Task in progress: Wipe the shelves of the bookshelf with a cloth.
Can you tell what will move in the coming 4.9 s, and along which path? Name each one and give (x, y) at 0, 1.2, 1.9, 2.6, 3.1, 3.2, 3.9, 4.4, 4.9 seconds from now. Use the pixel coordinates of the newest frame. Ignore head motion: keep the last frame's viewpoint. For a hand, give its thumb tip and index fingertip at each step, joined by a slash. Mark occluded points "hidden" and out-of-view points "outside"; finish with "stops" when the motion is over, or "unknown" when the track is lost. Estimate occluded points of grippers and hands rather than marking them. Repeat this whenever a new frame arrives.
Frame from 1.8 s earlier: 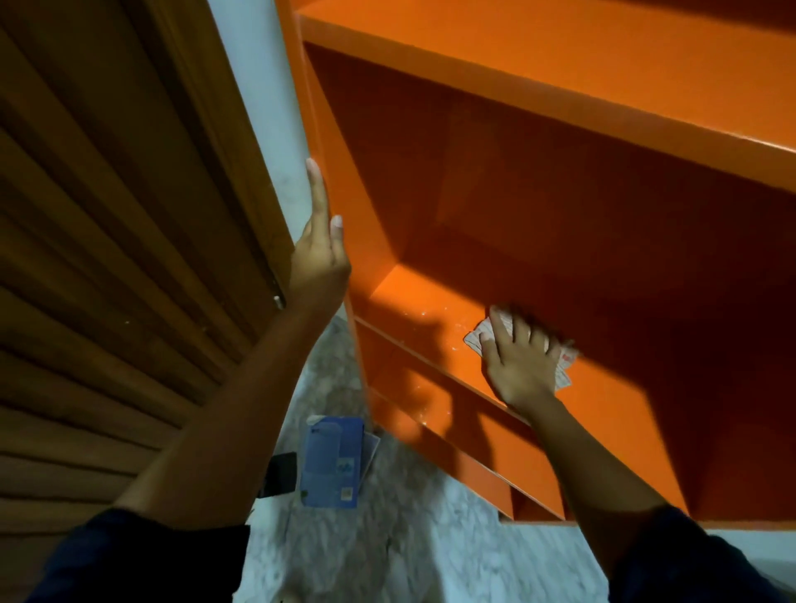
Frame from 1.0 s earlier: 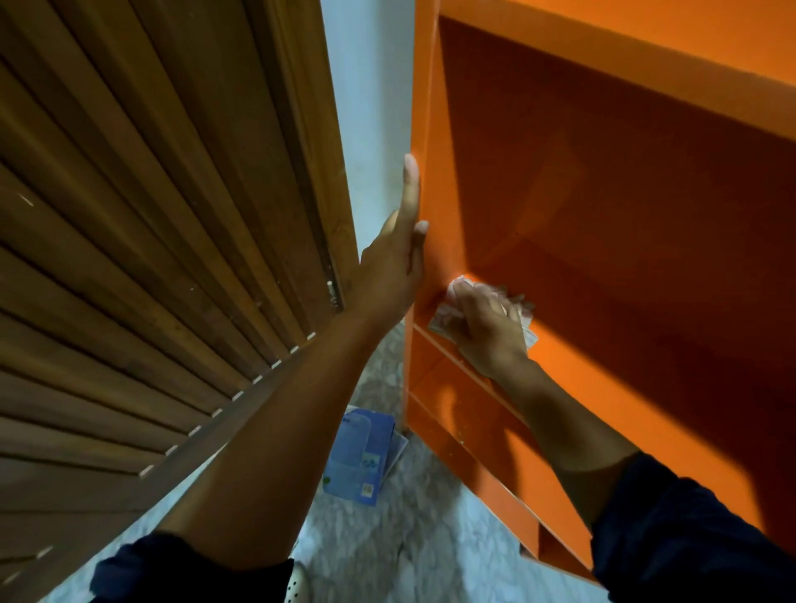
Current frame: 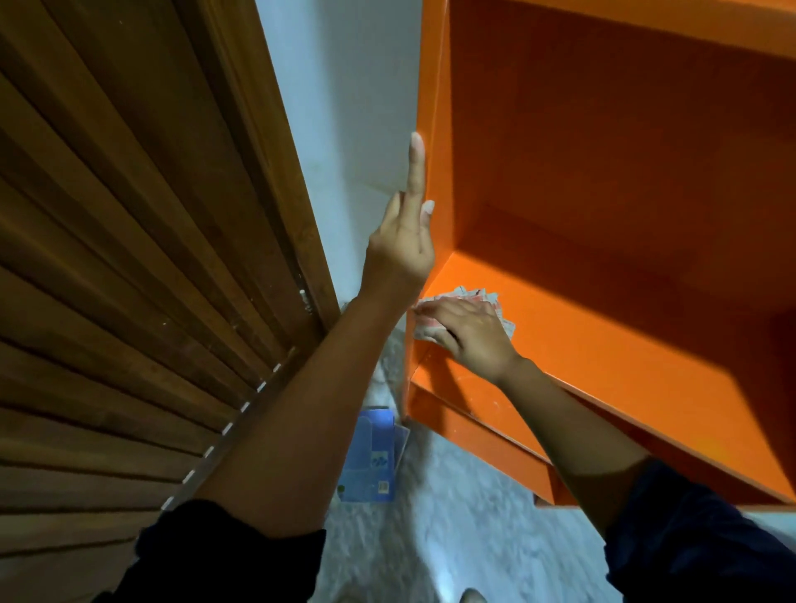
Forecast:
white and pink patterned cloth: (464, 310) (557, 369) (461, 322) (465, 377) (547, 405) (549, 411) (554, 422) (540, 401) (465, 371)
left hand: (432, 197)/(412, 140) (436, 199)/(407, 136) (428, 199)/(407, 145) (420, 318)/(404, 288) (417, 349)/(402, 329) (415, 353)/(401, 333) (416, 361)/(401, 343) stops
right hand: (429, 324)/(418, 312) (519, 359)/(524, 339) (422, 330)/(412, 327) (468, 382)/(465, 363) (547, 387)/(555, 368) (551, 394)/(561, 378) (539, 420)/(562, 396) (515, 393)/(530, 380) (454, 373)/(461, 351)

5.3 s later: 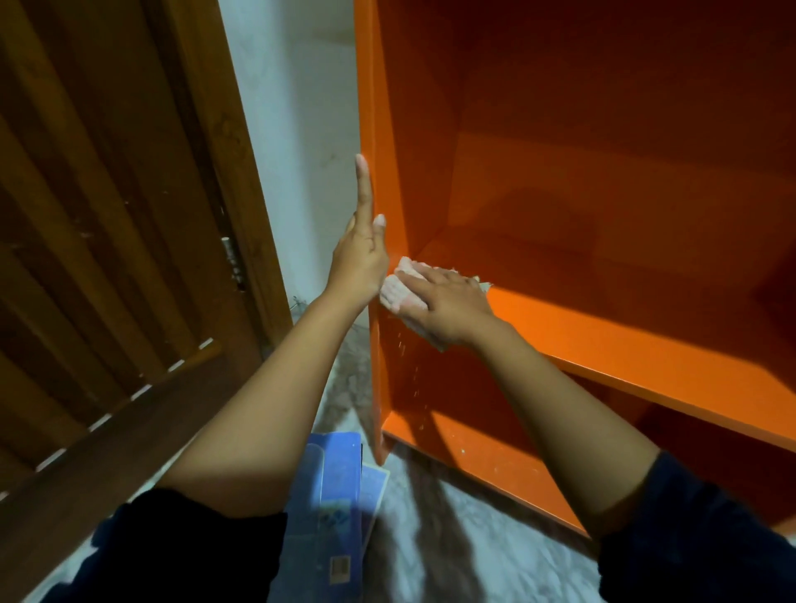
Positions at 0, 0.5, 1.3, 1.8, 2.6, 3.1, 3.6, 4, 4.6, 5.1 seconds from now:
white and pink patterned cloth: (417, 291) (410, 315) (728, 344) (695, 290) (548, 253) (469, 235) (446, 238) (417, 273) (468, 326) (519, 399)
left hand: (386, 207)/(354, 155) (383, 210)/(352, 153) (450, 279)/(451, 248) (457, 290)/(453, 274) (438, 288)/(435, 271) (393, 250)/(377, 200) (387, 248)/(362, 201) (385, 249)/(361, 194) (384, 269)/(358, 205) (403, 360)/(394, 327)
right hand: (396, 301)/(396, 267) (400, 334)/(387, 299) (725, 347)/(742, 333) (664, 284)/(675, 273) (524, 252)/(528, 237) (458, 236)/(456, 220) (440, 242)/(435, 225) (406, 283)/(396, 265) (459, 343)/(441, 320) (519, 432)/(506, 403)

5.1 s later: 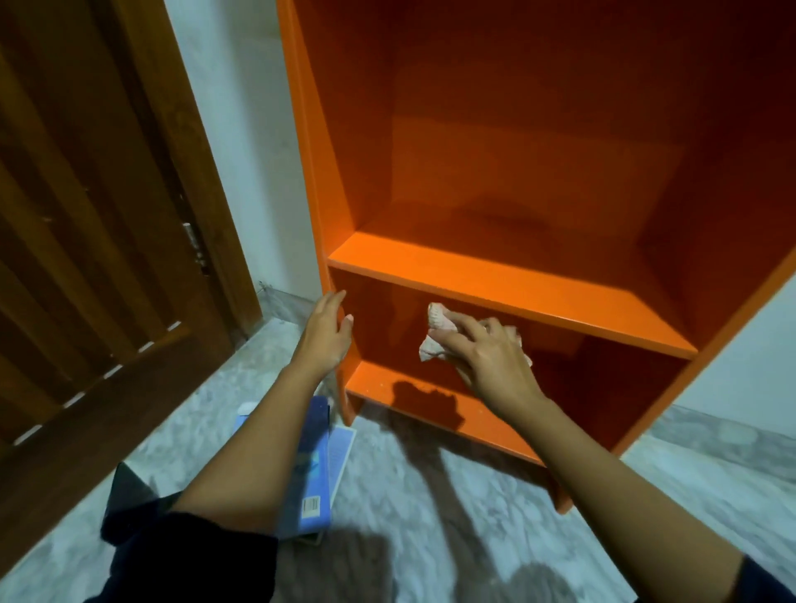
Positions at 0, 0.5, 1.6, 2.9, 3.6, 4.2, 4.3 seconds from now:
white and pink patterned cloth: (445, 333) (534, 419) (438, 376) (418, 390) (439, 402) (373, 387) (370, 393)
left hand: (351, 312)/(342, 286) (347, 342)/(327, 314) (337, 326)/(320, 303) stops
right hand: (446, 360)/(435, 338) (534, 423)/(545, 418) (416, 375)/(419, 380) (420, 407)/(415, 394) (418, 405)/(422, 391) (355, 410)/(356, 399) (357, 421)/(351, 408)

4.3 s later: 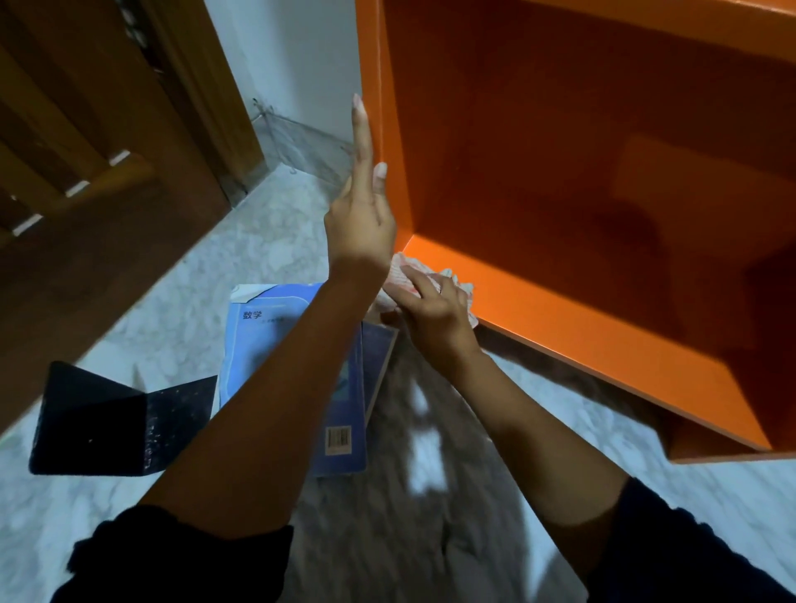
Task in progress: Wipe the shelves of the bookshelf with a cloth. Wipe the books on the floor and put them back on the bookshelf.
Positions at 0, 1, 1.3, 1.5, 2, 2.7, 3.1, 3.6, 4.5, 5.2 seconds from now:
white and pink patterned cloth: (425, 285) (616, 261) (526, 209) (492, 195) (465, 199) (425, 257) (414, 285) (400, 341) (355, 395) (364, 380)
blue math textbook: (284, 373) (284, 373) (284, 373) (284, 373) (284, 373) (284, 373) (284, 373) (284, 373) (304, 394) (284, 397)
left hand: (381, 160)/(349, 104) (375, 166)/(337, 119) (378, 165)/(341, 115) (380, 163)/(344, 116) (379, 163)/(347, 115) (378, 162)/(343, 105) (381, 168)/(347, 101) (332, 263)/(329, 222) (259, 410)/(228, 373) (215, 435)/(196, 377)
right hand: (405, 326)/(394, 304) (584, 242)/(619, 226) (491, 207)/(503, 182) (464, 198)/(466, 176) (431, 207)/(437, 196) (416, 264)/(405, 248) (409, 295)/(400, 286) (403, 352)/(394, 348) (339, 395)/(356, 365) (369, 411)/(346, 353)

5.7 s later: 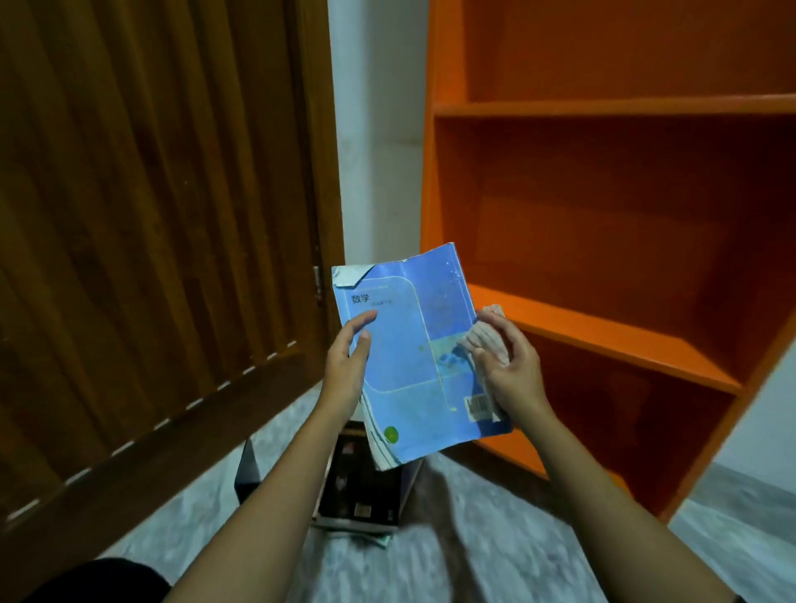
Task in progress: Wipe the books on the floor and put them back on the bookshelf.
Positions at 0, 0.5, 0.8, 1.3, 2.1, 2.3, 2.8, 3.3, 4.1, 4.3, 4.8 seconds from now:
white and pink patterned cloth: (486, 346) (518, 324) (426, 339) (452, 279) (464, 394) (471, 401) (492, 370) (475, 337) (471, 380) (470, 358) (479, 381)
blue math textbook: (417, 352) (453, 331) (449, 336) (436, 326) (394, 323) (401, 329) (421, 302) (435, 290) (382, 291) (396, 304) (416, 320)
left hand: (369, 331)/(379, 314) (414, 299)/(422, 273) (406, 309)/(415, 279) (405, 294)/(416, 263) (353, 293)/(354, 263) (349, 300)/(349, 272) (367, 284)/(367, 254) (397, 263)/(394, 228) (338, 270)/(325, 237) (356, 281)/(350, 249) (364, 287)/(360, 256)
right hand: (477, 349)/(474, 316) (509, 314)/(526, 284) (424, 341)/(445, 302) (460, 263)/(468, 231) (448, 357)/(449, 350) (447, 373)/(451, 356) (470, 345)/(488, 319) (473, 320)/(497, 299) (472, 359)/(487, 337) (483, 330)/(496, 308) (459, 343)/(481, 309)

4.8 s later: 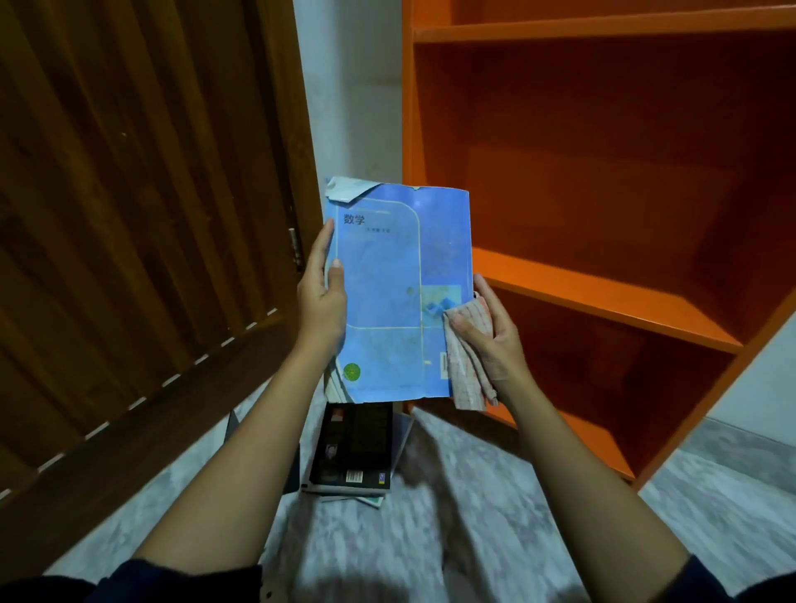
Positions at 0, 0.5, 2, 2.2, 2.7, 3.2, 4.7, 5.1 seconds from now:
white and pink patterned cloth: (469, 354) (453, 333) (419, 326) (410, 321) (434, 222) (424, 342) (475, 206) (469, 208)
blue math textbook: (399, 292) (419, 315) (403, 317) (407, 312) (428, 313) (421, 284) (434, 178) (436, 170)
left hand: (339, 257)/(331, 220) (422, 259)/(398, 225) (363, 253)/(354, 222) (369, 245)/(359, 215) (390, 231)/(393, 190) (375, 217)/(366, 186) (401, 133)/(388, 108) (421, 172)/(401, 141)
right hand: (447, 315)/(470, 275) (449, 337)/(443, 283) (422, 306)/(435, 280) (415, 323)/(421, 283) (437, 220)/(447, 168) (429, 339)/(440, 288) (465, 190)/(475, 168) (465, 188)/(471, 164)

